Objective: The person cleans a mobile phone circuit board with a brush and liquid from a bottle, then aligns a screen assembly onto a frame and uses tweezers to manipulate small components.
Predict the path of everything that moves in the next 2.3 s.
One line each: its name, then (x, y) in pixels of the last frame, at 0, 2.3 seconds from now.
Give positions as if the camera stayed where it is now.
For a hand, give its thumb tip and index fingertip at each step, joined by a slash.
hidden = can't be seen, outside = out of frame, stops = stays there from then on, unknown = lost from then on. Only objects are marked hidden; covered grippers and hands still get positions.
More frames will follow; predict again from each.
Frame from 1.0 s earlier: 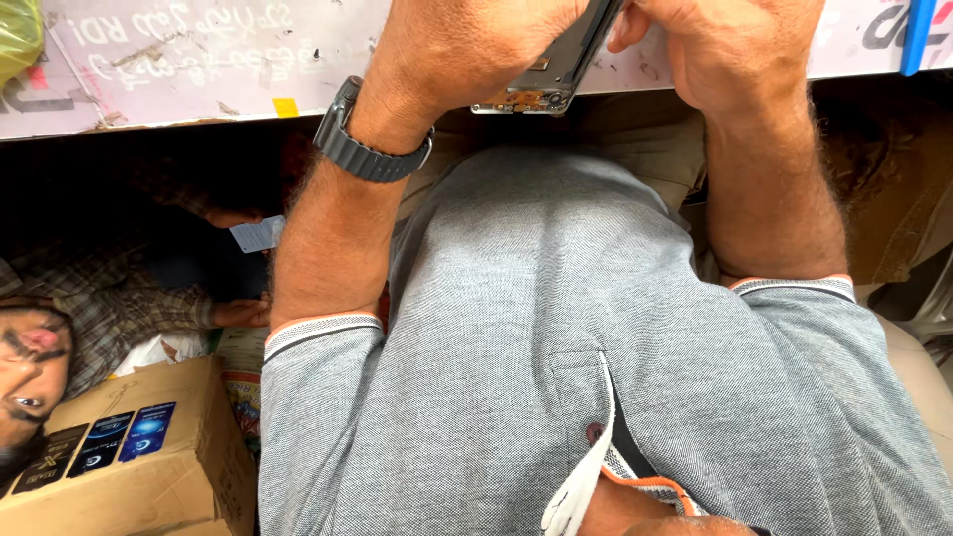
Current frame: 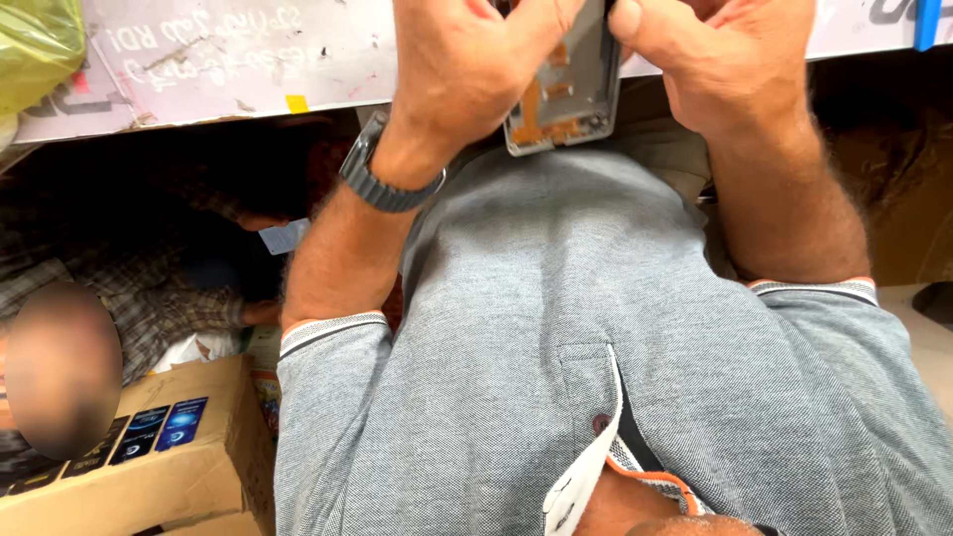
left hand: outside/(551, 13) outside
right hand: (631, 14)/(635, 21) outside

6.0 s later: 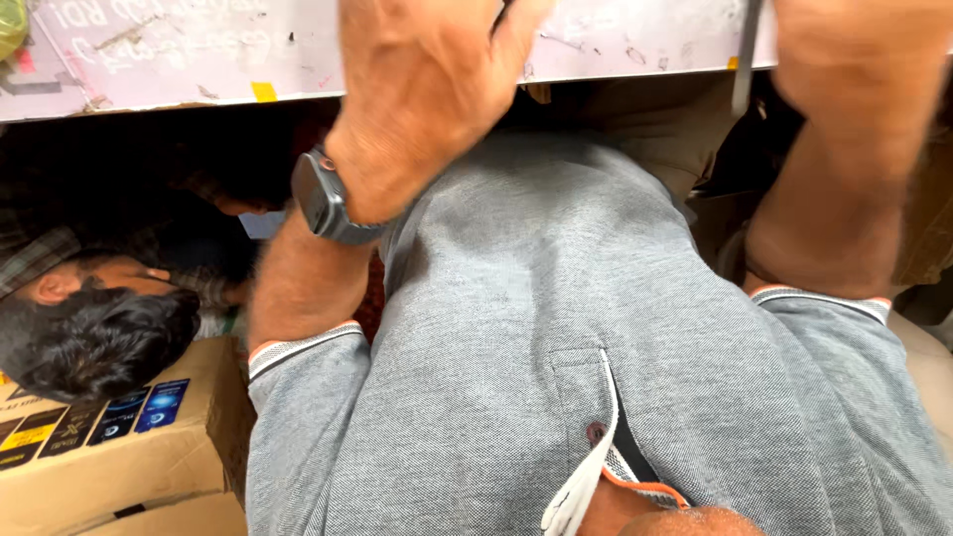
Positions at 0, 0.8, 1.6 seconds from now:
metal tweezers: hidden (691, 76) (758, 36)
left hand: outside/(491, 16) (524, 22)/(521, 21) (531, 19)/outside

